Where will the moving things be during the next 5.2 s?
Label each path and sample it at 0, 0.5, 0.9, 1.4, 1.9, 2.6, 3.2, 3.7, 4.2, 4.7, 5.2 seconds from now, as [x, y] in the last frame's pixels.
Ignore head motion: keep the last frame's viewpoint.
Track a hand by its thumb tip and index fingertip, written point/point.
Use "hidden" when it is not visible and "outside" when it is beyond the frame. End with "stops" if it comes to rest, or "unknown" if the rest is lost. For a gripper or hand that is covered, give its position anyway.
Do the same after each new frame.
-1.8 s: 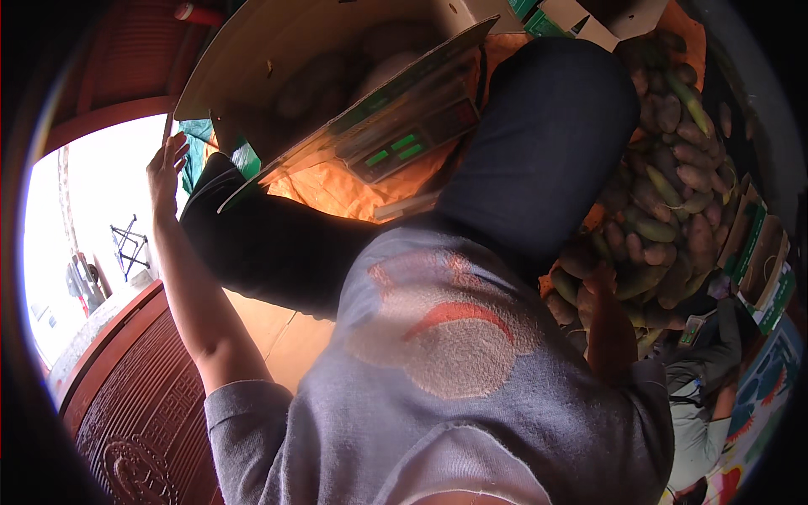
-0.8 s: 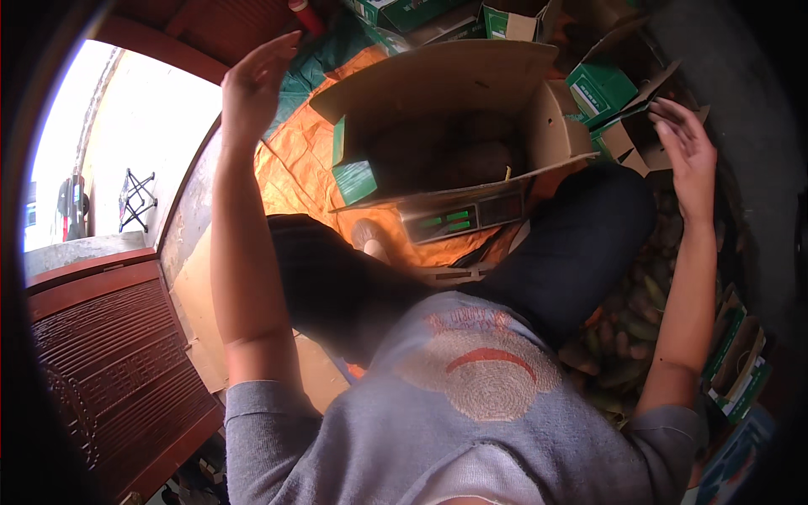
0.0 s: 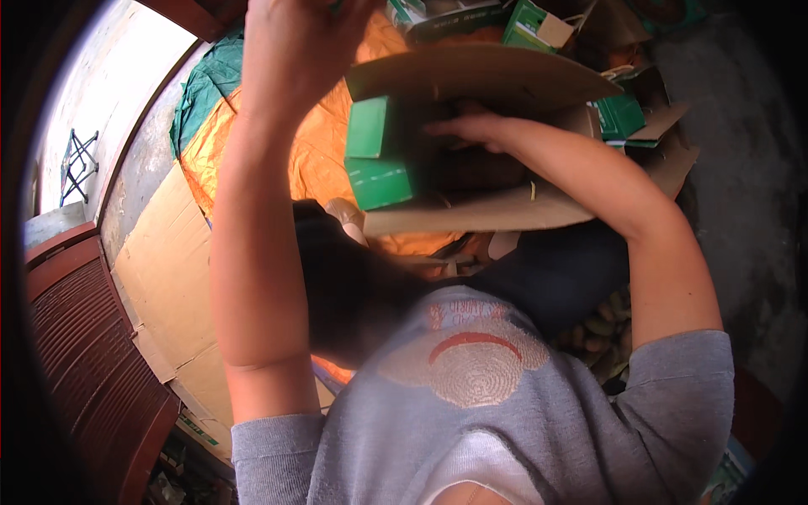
open cardboard produce box with radishes: [473, 145] [473, 145] [473, 145] [473, 145] [473, 145] [473, 145] [473, 145] [473, 145] [473, 145] [474, 130] [473, 121]
long brownish radish: [465, 136] [587, 148] [610, 169] [559, 128] [504, 134] hidden hidden hidden hidden hidden hidden
left hand: outside [332, 15]/outside [363, 29]/[374, 13] [382, 30]/[393, 16] [394, 38]/[404, 24] [372, 22]/[384, 7] [346, 4]/[348, 7] [332, 1]/outside [442, 18]/outside [433, 59]/[454, 9] [450, 48]/[451, 30]
right hand: [423, 129]/[437, 103] [598, 127]/[585, 107] [630, 149]/[611, 132] [568, 132]/[581, 105] [559, 111]/[561, 82] [685, 196]/[677, 176] [684, 194]/[680, 186] [682, 197]/[683, 186] [601, 229]/[616, 202] [597, 215]/[608, 204] [601, 206]/[596, 199]

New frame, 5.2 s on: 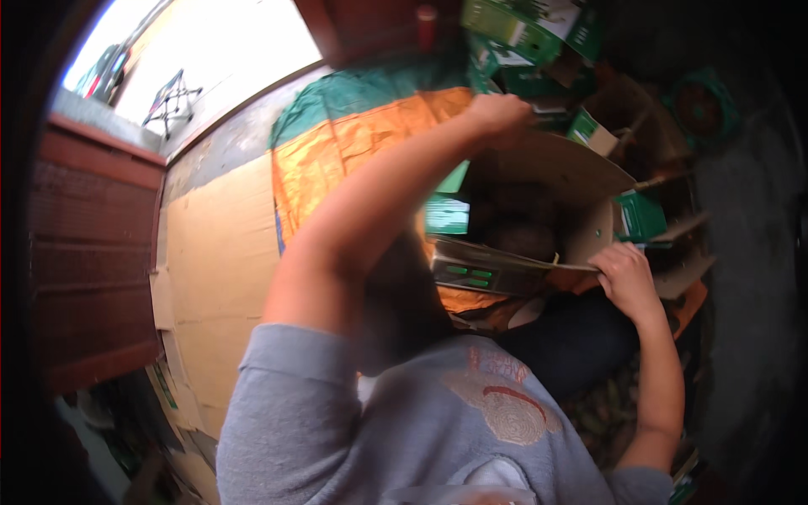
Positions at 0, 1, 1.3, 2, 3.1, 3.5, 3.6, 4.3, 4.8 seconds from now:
open cardboard produce box with radishes: [524, 202] [387, 122] [284, 238] [248, 406] hidden hidden hidden hidden hidden
left hand: [519, 140]/[522, 128] [291, 134]/[294, 131] [210, 271]/[210, 267] [203, 386]/[203, 377] [595, 203]/[616, 202] [596, 163]/[613, 151] [601, 161]/[615, 153] [598, 166]/[608, 162] [603, 162]/[615, 160]
right hand: [605, 273]/[600, 265] [437, 128]/[438, 129] [306, 249]/[309, 247] [368, 297]/[351, 281] [667, 216]/[672, 214] [654, 168]/[657, 184] [652, 174]/[656, 186] [633, 172]/[642, 179] [659, 161]/[658, 166]

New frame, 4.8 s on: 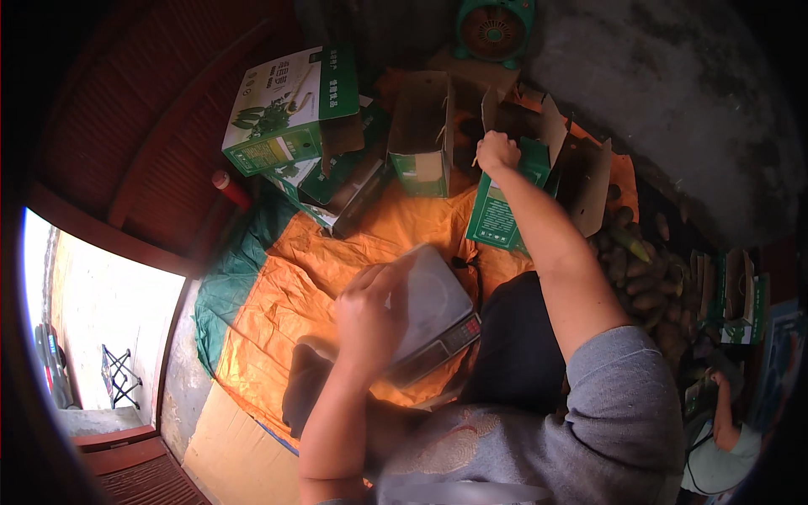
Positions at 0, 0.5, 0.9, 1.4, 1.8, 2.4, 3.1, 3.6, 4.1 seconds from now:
green and white radish carton: [513, 177] [531, 132] [462, 123] [387, 288] [409, 311] [411, 308] [423, 312] [421, 314] [414, 317]
green and white radish carton: [578, 187] [578, 187] [578, 187] [578, 187] [578, 187] [562, 202] [572, 197] [577, 106] [382, 5]
left hand: [400, 273]/[410, 258] [376, 275]/[384, 258] [246, 274]/[241, 247] [284, 322]/[269, 304] [313, 333]/[302, 330] [331, 326]/[321, 319] [307, 329]/[296, 297] [350, 322]/[341, 296] [333, 321]/[340, 302]
right hand: [485, 141]/[489, 144] [528, 32]/[533, 25] [571, 21]/[565, 17] [491, 289]/[467, 286] [540, 275]/[514, 263] [575, 236]/[583, 236] [612, 200]/[615, 201] [642, 63]/[642, 69] outside

